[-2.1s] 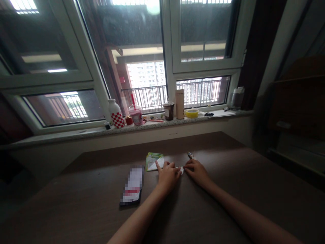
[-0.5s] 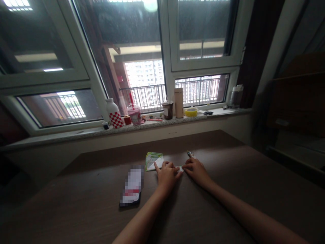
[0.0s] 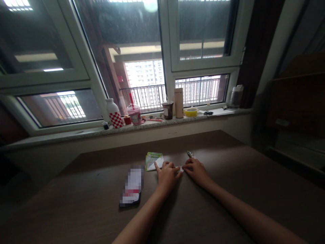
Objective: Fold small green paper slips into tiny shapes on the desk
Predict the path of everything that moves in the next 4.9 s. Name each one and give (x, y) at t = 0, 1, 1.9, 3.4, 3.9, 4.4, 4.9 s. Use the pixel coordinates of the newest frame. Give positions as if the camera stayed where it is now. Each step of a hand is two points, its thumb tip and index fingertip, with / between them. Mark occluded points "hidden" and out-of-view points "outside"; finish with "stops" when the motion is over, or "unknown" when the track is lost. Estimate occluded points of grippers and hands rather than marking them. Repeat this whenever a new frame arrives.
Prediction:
right hand: (184, 168)/(182, 168) (186, 172)/(183, 171) (191, 167)/(188, 165) (186, 167)/(188, 166) (185, 170)/(188, 165) (183, 173)/(187, 165) (188, 167)/(185, 167)

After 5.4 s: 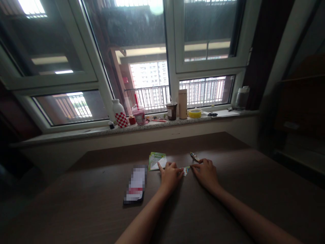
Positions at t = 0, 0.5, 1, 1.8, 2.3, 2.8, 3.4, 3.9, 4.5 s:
right hand: (193, 167)/(191, 166) (192, 167)/(190, 167) (189, 169)/(191, 169) (186, 174)/(191, 167) (190, 171)/(187, 171) (191, 170)/(189, 169) (193, 168)/(191, 166) (190, 169)/(192, 168) (187, 170)/(185, 169)

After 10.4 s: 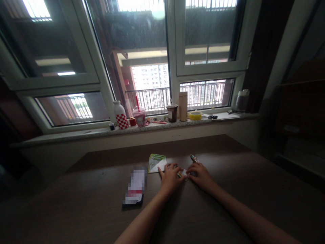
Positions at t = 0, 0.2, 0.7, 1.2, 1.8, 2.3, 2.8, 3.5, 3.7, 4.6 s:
left hand: (185, 176)/(184, 171) (186, 177)/(183, 171) (184, 175)/(183, 171) (185, 176)/(183, 170) (185, 175)/(183, 170) (184, 175)/(183, 169) (184, 176)/(182, 171) (183, 176)/(182, 170) (183, 176)/(182, 172) (183, 176)/(181, 178)

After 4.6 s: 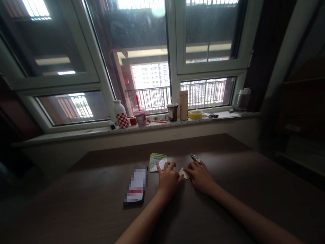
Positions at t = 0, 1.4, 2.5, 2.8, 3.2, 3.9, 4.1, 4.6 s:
left hand: (183, 175)/(182, 177) (184, 173)/(184, 169) stops
right hand: (190, 175)/(182, 169) (190, 175)/(182, 168) (190, 172)/(190, 173) (191, 173)/(191, 173) (190, 173)/(192, 174) (189, 174)/(189, 170) stops

